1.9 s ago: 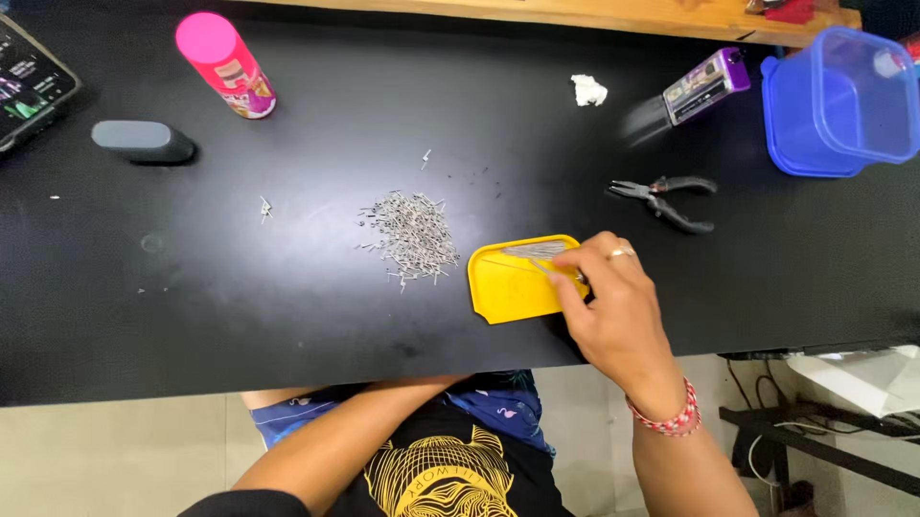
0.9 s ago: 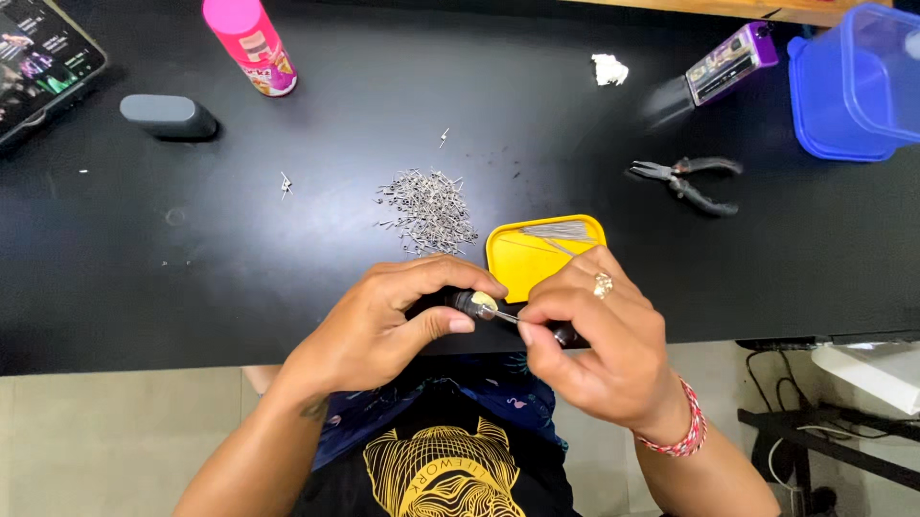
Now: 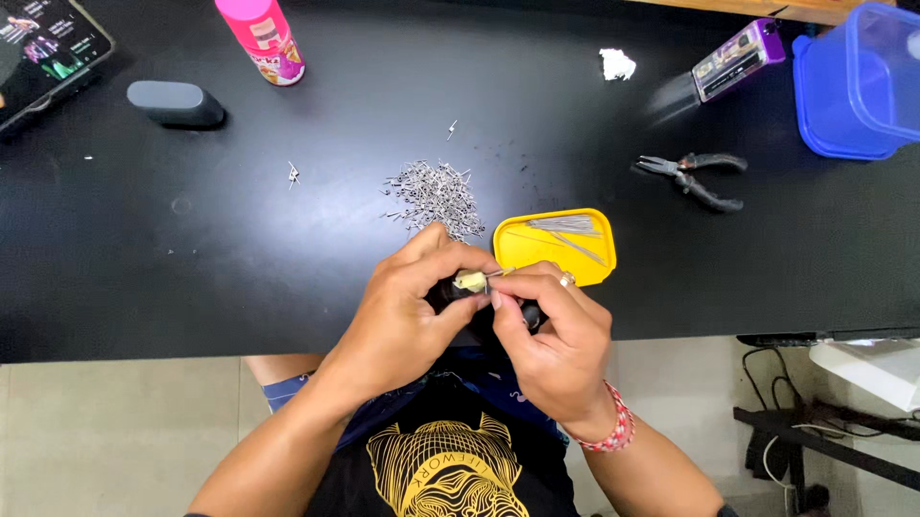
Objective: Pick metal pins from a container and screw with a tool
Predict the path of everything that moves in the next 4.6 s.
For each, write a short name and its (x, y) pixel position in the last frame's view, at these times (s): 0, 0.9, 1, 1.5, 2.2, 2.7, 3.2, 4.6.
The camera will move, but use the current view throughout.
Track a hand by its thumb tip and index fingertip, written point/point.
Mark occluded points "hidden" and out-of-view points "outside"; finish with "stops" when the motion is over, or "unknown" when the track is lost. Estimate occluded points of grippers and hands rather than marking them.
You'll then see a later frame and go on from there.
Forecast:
black tool with yellow tip: (457, 287) (463, 294) (463, 292) (463, 287) (471, 284) (473, 278) (472, 273) (503, 283)
black cylindrical twisting tool: (530, 314) (509, 287) (514, 287) (511, 280) (516, 278) (516, 271) (519, 266) (604, 299)
thin metal pin: (490, 284) (490, 314) (491, 314) (487, 311) (488, 300) (490, 280) (494, 270) hidden
left hand: (481, 293)/(494, 269) (466, 303)/(483, 288) (464, 303)/(482, 286) (479, 298)/(468, 284) (459, 291)/(488, 268) (462, 282)/(489, 264) (463, 282)/(485, 259) (504, 301)/(529, 269)
right hand: (499, 290)/(491, 290) (515, 298)/(516, 281) (512, 309)/(515, 281) (510, 299)/(512, 276) (525, 293)/(522, 277) (517, 285)/(523, 270) (512, 282)/(519, 263) (579, 287)/(582, 295)

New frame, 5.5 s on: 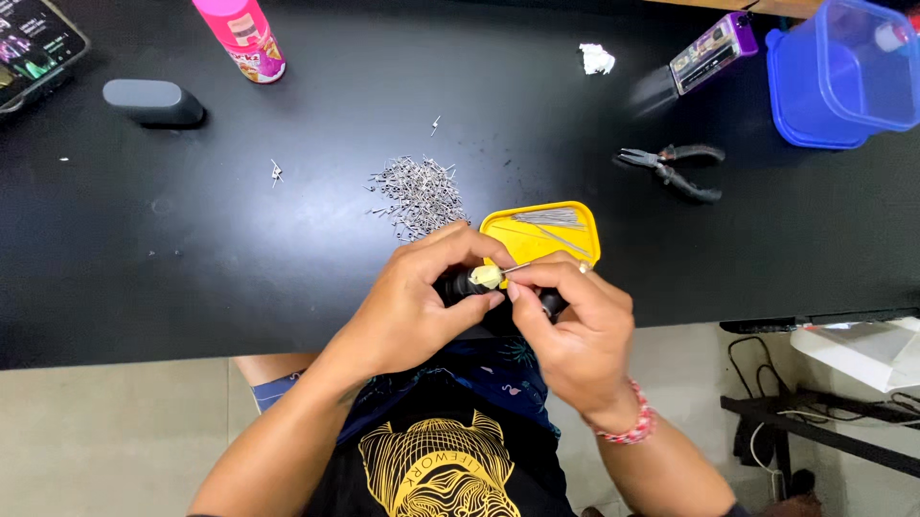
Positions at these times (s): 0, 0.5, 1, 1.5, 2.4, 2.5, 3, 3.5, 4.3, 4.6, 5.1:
black tool with yellow tip: (471, 281) (462, 275) (473, 280) (481, 274) (483, 264) (482, 264) (413, 218) (409, 235) (493, 283) (490, 281) (484, 280)
black cylindrical twisting tool: (552, 302) (536, 266) (523, 275) (521, 270) (523, 259) (520, 261) (625, 236) (590, 247) (571, 316) (563, 319) (561, 310)
thin metal pin: (505, 287) (486, 280) (499, 293) (493, 283) (498, 261) (503, 262) hidden hidden hidden hidden hidden
thin metal pin: hidden hidden hidden hidden hidden hidden hidden (550, 234) (525, 294) (519, 291) (517, 285)
left hand: (493, 294)/(505, 265) (475, 289)/(488, 266) (477, 294)/(486, 269) (464, 279)/(494, 261) (466, 269)/(494, 248) (484, 271)/(492, 251) (446, 227)/(437, 199) (447, 262)/(436, 207) (494, 294)/(526, 272) (489, 293)/(522, 271) (496, 299)/(501, 272)
right hand: (514, 283)/(510, 284) (528, 282)/(530, 264) (526, 297)/(528, 268) (521, 280)/(526, 268) (518, 273)/(524, 253) (530, 253)/(529, 265) (588, 234)/(587, 229) (571, 239)/(570, 238) (541, 290)/(549, 303) (532, 291)/(540, 302) (530, 290)/(527, 291)

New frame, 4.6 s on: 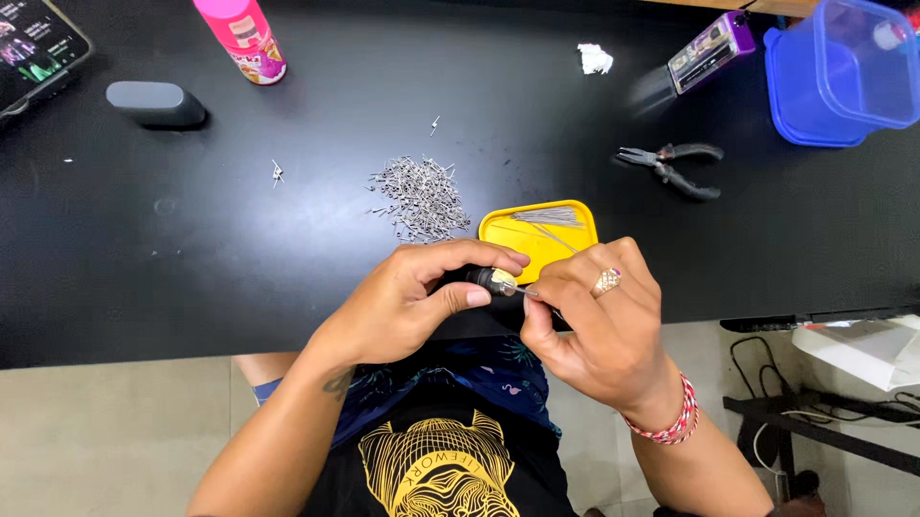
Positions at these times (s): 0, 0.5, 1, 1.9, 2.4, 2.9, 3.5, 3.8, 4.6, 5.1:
black tool with yellow tip: (489, 279) (483, 278) (459, 271) (470, 269) (489, 270) (489, 267) (449, 249) (357, 227) (493, 286) (477, 283)
black cylindrical twisting tool: (561, 316) (559, 307) (539, 263) (530, 276) (520, 268) (528, 261) (633, 235) (593, 252) (571, 318) (560, 309)
thin metal pin: (517, 289) (516, 283) (483, 273) (503, 300) (502, 268) (501, 263) hidden hidden hidden hidden
thin metal pin: hidden hidden hidden hidden hidden hidden hidden (551, 232) (526, 299) (511, 287)
left hand: (488, 290)/(520, 268) (495, 297)/(500, 270) (473, 283)/(486, 260) (481, 282)/(514, 263) (476, 267)/(506, 260) (480, 263)/(511, 247) (477, 263)/(474, 233) (382, 239)/(345, 231) (492, 296)/(525, 273) (504, 298)/(508, 259)
right hand: (531, 288)/(539, 299) (529, 287)/(525, 288) (535, 277)/(536, 256) (546, 242)/(531, 314) (535, 262)/(530, 289) (516, 281)/(533, 245) (605, 232)/(606, 219) (573, 239)/(571, 241) (537, 297)/(544, 309) (520, 287)/(516, 288)

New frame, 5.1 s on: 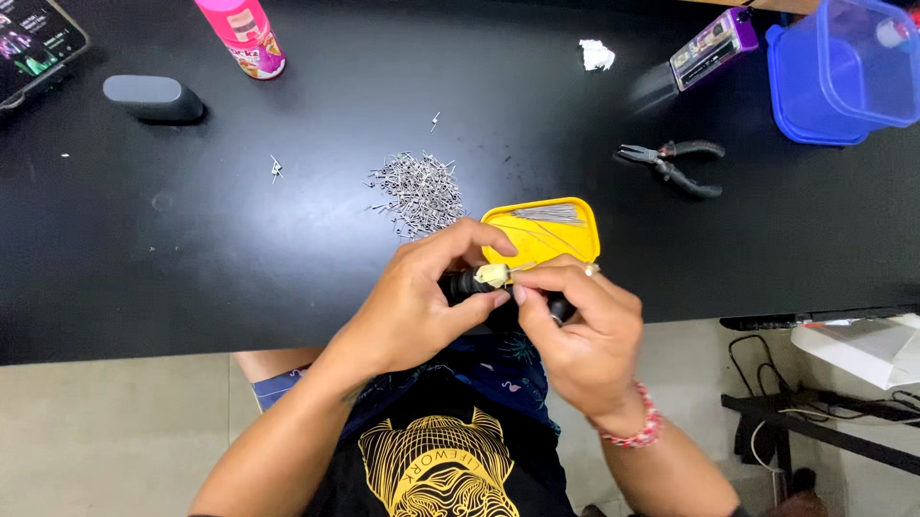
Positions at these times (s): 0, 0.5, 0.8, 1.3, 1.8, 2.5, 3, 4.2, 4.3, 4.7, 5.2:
black tool with yellow tip: (476, 280) (468, 269) (479, 275) (496, 279) (493, 267) (491, 262) (380, 223) (486, 282) (485, 281) (462, 272) (466, 272)
black cylindrical twisting tool: (559, 306) (542, 260) (527, 271) (532, 275) (530, 263) (529, 260) (606, 252) (561, 313) (561, 311) (536, 293) (536, 260)
thin metal pin: (510, 284) (493, 276) (504, 296) (506, 296) (503, 263) (512, 259) hidden hidden hidden hidden hidden
thin metal pin: hidden hidden hidden hidden hidden hidden hidden (513, 292) (514, 289) (492, 273) (490, 278)
left hand: (503, 295)/(507, 255) (480, 284)/(491, 262) (486, 288)/(497, 269) (488, 276)/(514, 264) (481, 263)/(509, 254) (490, 267)/(498, 246) (406, 237)/(367, 237) (484, 295)/(515, 269) (487, 296)/(513, 266) (479, 277)/(496, 262) (481, 286)/(489, 264)
right hand: (519, 284)/(516, 285) (539, 274)/(537, 255) (532, 281)/(535, 260) (553, 244)/(542, 320) (519, 281)/(530, 244) (542, 252)/(534, 259) (569, 244)/(571, 233) (528, 291)/(528, 300) (528, 290)/(523, 294) (501, 279)/(500, 276) (536, 272)/(531, 269)

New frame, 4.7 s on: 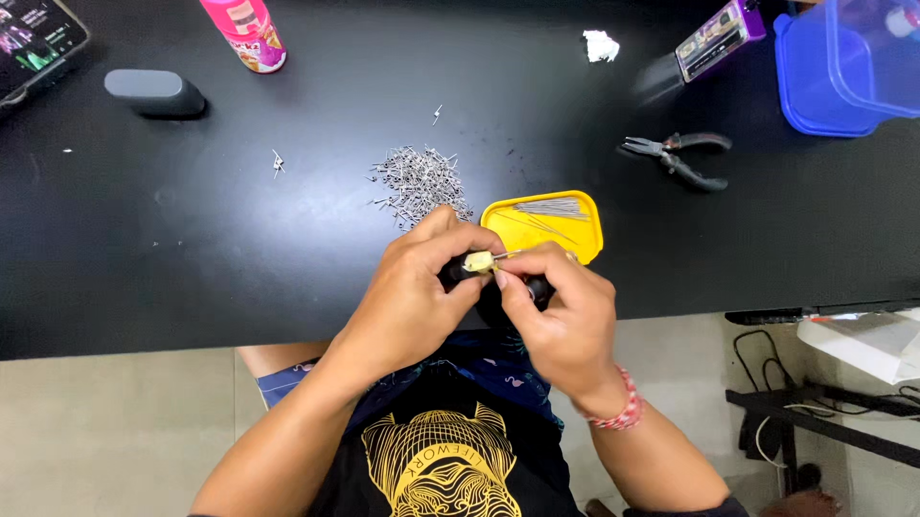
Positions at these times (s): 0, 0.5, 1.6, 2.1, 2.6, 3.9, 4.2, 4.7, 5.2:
black tool with yellow tip: (464, 267) (468, 267) (482, 271) (496, 275) (498, 268) (380, 225) (391, 230) (490, 276) (488, 273)
black cylindrical twisting tool: (539, 289) (539, 255) (529, 267) (532, 272) (530, 266) (620, 234) (582, 224) (581, 301) (573, 307)
thin metal pin: (494, 269) (493, 274) (506, 296) (512, 272) (507, 281) hidden hidden hidden hidden
thin metal pin: hidden hidden hidden hidden hidden hidden (546, 209) (524, 289) (522, 280)
left hand: (482, 272)/(499, 257) (483, 281)/(491, 259) (491, 286)/(485, 261) (484, 289)/(518, 251) (485, 266)/(521, 252) (403, 241)/(361, 247) (420, 233)/(417, 219) (488, 291)/(519, 262) (495, 291)/(518, 266)
right hand: (504, 274)/(503, 271) (539, 267)/(534, 263) (526, 284)/(528, 258) (548, 242)/(560, 313) (550, 234)/(563, 311) (591, 223)/(583, 215) (565, 209)/(562, 211) (548, 281)/(549, 290) (536, 284)/(527, 287)

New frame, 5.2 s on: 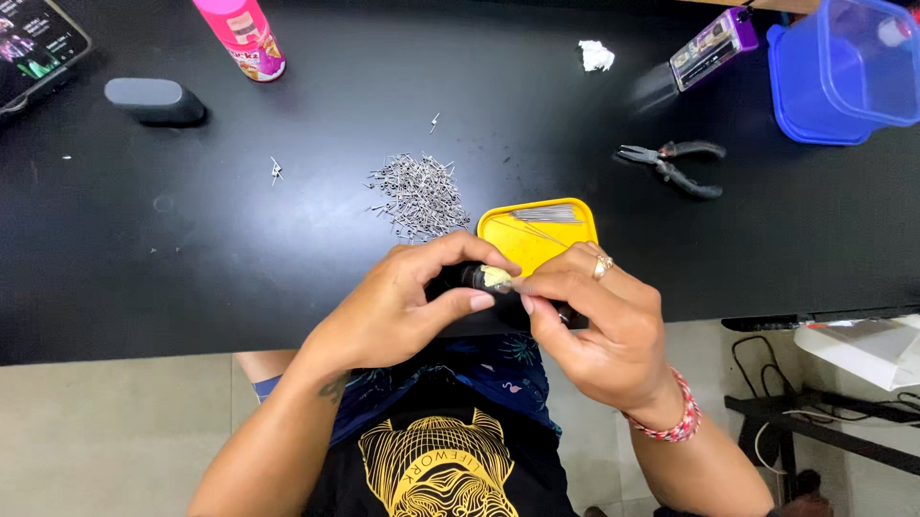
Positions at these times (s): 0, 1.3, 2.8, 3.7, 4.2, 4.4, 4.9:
black tool with yellow tip: (482, 277) (484, 275) (473, 257) (448, 251) (490, 282) (482, 277) (467, 273)
black cylindrical twisting tool: (565, 312) (520, 270) (548, 249) (591, 242) (563, 317) (566, 311) (572, 295)
thin metal pin: (515, 284) (502, 273) (512, 253) hidden hidden hidden hidden
thin metal pin: hidden hidden hidden (543, 232) (522, 294) (515, 282) (530, 274)
left hand: (489, 296)/(511, 271) (478, 290)/(489, 258) (488, 278)/(490, 243) (475, 268)/(475, 238) (487, 296)/(519, 268) (492, 297)/(500, 270) (482, 295)/(491, 264)
right hand: (529, 289)/(520, 292) (530, 268)/(527, 275) (539, 263)/(541, 230) (564, 233)/(568, 237) (537, 288)/(533, 299) (529, 289)/(525, 290) (541, 271)/(547, 278)

